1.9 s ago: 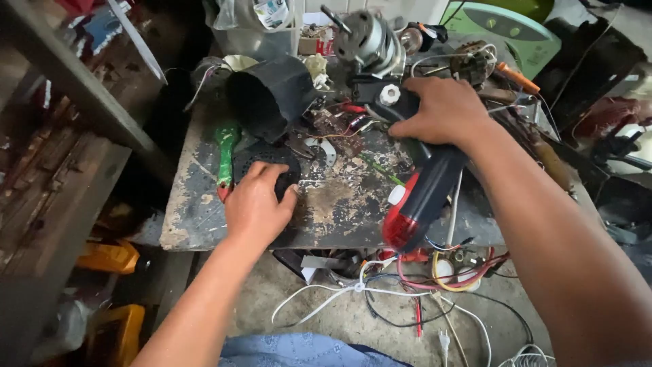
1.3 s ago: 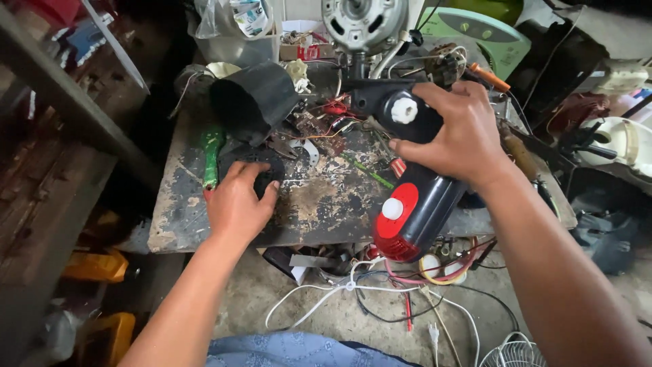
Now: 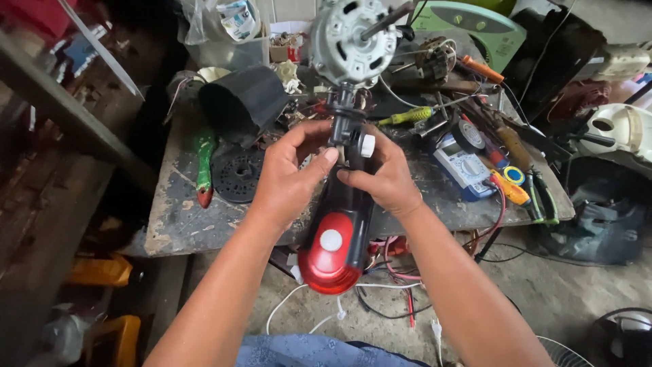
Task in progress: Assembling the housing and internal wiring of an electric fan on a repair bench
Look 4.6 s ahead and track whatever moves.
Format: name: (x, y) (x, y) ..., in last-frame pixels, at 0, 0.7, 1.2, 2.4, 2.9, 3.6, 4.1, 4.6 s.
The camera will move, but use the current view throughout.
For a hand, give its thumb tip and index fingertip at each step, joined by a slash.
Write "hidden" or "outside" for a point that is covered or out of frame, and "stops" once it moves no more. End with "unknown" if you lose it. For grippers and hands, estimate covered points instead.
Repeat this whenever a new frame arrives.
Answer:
black and red fan housing with motor: (344, 168) (335, 178) (347, 180) (443, 103) (380, 83) (373, 99) (340, 111) (341, 135)
left hand: (334, 150)/(335, 123) (322, 149)/(331, 135) (333, 153)/(333, 131) (334, 31)/(330, 1) (290, 13)/outside (319, 68)/(333, 68) (362, 86)/(373, 80) (335, 100)/(346, 99)
right hand: (332, 176)/(345, 141) (325, 186)/(332, 146) (338, 184)/(337, 148) (387, 83)/(428, 51) unknown

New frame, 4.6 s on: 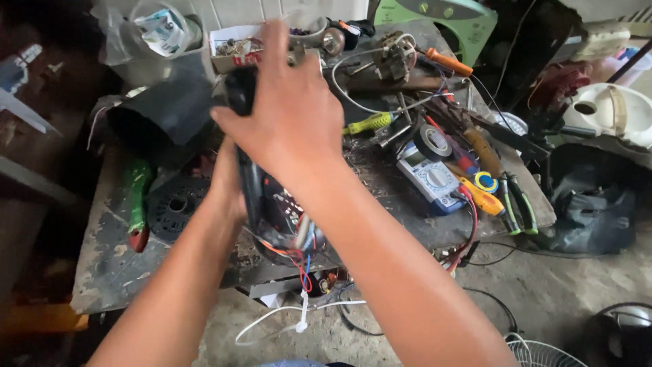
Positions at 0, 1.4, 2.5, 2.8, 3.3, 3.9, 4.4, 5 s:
black and red fan housing with motor: (267, 168) (289, 170) (287, 164) (284, 170) (276, 171) (267, 170) (313, 153) (311, 155)
grey sleeved wire bundle: hidden (300, 140) (274, 169) (277, 178) (315, 163) (325, 163) (352, 187) (336, 195)
left hand: (251, 130)/(280, 120) (251, 178)/(273, 166) (249, 186)/(267, 170) (245, 188)/(265, 170) (253, 186)/(262, 163) (218, 173)/(265, 157) (280, 137)/(290, 141) (276, 135)/(279, 145)
right hand: (214, 113)/(269, 38) (310, 189)/(311, 177) (306, 212)/(299, 199) (289, 222)/(276, 179) (319, 182)/(303, 139) (316, 150)/(302, 126) (323, 147)/(323, 139) (318, 148)/(305, 140)

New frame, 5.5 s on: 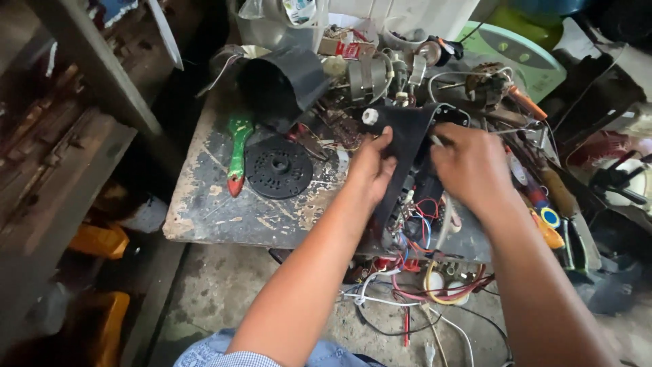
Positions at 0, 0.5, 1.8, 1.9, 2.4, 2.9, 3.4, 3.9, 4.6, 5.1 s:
grey sleeved wire bundle: (438, 143) (442, 198) (415, 184) (419, 190) (418, 192) (414, 165) (431, 135) (449, 135) (465, 160) (456, 134)
left hand: (392, 123)/(374, 127) (393, 124)/(389, 137) (387, 126)/(380, 129) (390, 128)/(381, 135) (403, 134)/(370, 136) (423, 203)/(384, 121) (392, 151)/(382, 127) (399, 224)/(380, 132) (404, 204)/(387, 135) (410, 186)/(382, 132)
right hand: (440, 149)/(433, 134) (437, 143)/(435, 150) (429, 144)/(422, 132) (415, 151)/(415, 132) (423, 130)/(432, 132) (418, 159)/(415, 126) (428, 143)/(431, 126) (454, 133)/(462, 130) (459, 171)/(463, 158) (434, 167)/(450, 160)

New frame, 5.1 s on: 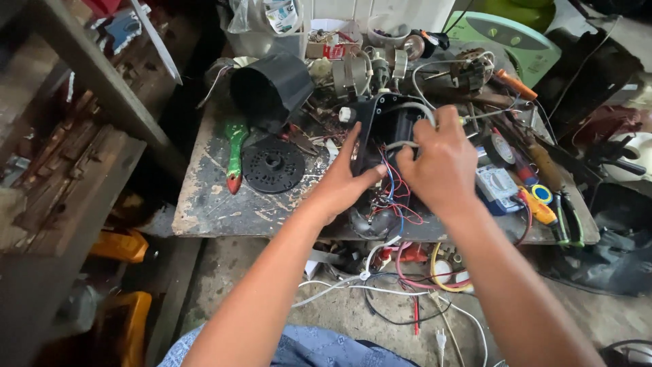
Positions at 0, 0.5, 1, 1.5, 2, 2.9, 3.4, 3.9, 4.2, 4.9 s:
black and red fan housing with motor: (382, 138) (374, 137) (390, 140) (393, 145) (390, 145) (390, 143) (382, 145) (383, 146) (380, 145) (366, 144)
grey sleeved wire bundle: (426, 117) (391, 123) (370, 158) (375, 174) (392, 157) (388, 180) (383, 181) (382, 179) (382, 174) (374, 172)
left hand: (384, 168)/(358, 122) (378, 163)/(353, 125) (367, 172)/(353, 124) (373, 162)/(361, 122) (378, 159)/(359, 123) (377, 172)/(359, 123) (369, 171)/(351, 124) (372, 172)/(350, 127) (373, 168)/(347, 135) (364, 166)/(346, 141)
right hand: (410, 150)/(423, 142) (391, 158)/(381, 141) (380, 187)/(372, 179) (376, 193)/(381, 183) (396, 179)/(405, 182) (389, 187)/(399, 165) (391, 184)/(420, 162) (398, 190)/(400, 182) (386, 184)/(389, 168) (414, 109)/(411, 101)

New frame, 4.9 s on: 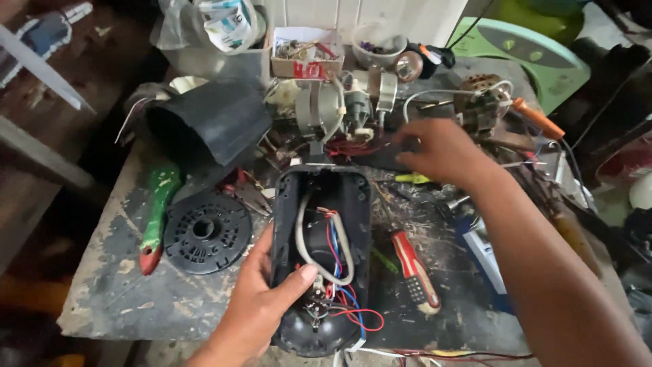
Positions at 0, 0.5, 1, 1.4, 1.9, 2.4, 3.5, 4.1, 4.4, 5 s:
black and red fan housing with motor: (322, 224) (323, 226) (329, 230) (331, 239) (301, 229) (329, 247) (335, 259) (324, 259) (334, 298) (334, 298)
black oblong cover plate: (385, 158) (382, 160) hidden hidden hidden (468, 127) (482, 228) (339, 288) (327, 273) (240, 253)
white power cord: (357, 348) (357, 348) (357, 348) (357, 348) (357, 348) (357, 348) (357, 348) (357, 348) (357, 348) (338, 358)
left hand: (313, 265)/(297, 213) (305, 261)/(283, 214) (313, 266)/(299, 213) (311, 267)/(299, 217) (272, 245)/(269, 193) (300, 280)/(288, 215) (275, 265)/(287, 222) (325, 323)/(275, 220) (314, 300)/(304, 251) (229, 264)/(243, 265)
right hand: (400, 159)/(397, 146) (391, 175)/(385, 140) (389, 173)/(388, 162) (405, 173)/(406, 160) (429, 169)/(434, 161) (515, 128)/(527, 116) (507, 274)/(532, 273) (397, 296)/(405, 295) (390, 304)/(400, 293) (361, 364)/(368, 359)

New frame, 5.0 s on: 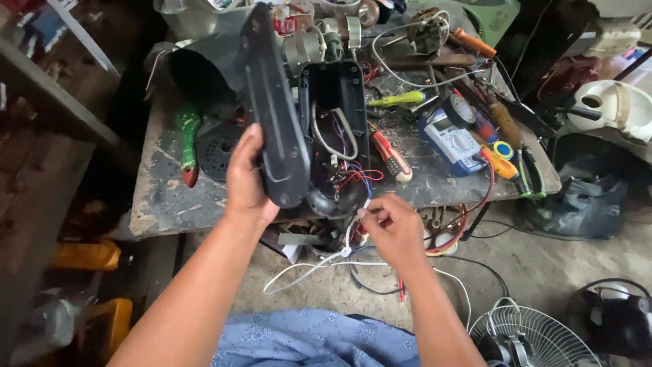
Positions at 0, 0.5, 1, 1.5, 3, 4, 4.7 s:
black oblong cover plate: (273, 107) (248, 119) (238, 130) (250, 180) (270, 182) stops
white power cord: (346, 251) (361, 255) (364, 281) (362, 259) (329, 6) (372, 28) (382, 45)
left hand: (264, 129)/(273, 130) (237, 140)/(255, 137) (222, 146)/(229, 131) (242, 178)/(225, 173) outside (366, 52)/(373, 49) (353, 64)/(365, 57)
right hand: (361, 215)/(365, 209) (373, 206)/(377, 192) (361, 212)/(368, 207) (369, 160)/(366, 150) (345, 92)/(341, 101) (383, 18)/outside (382, 48)/(380, 41)

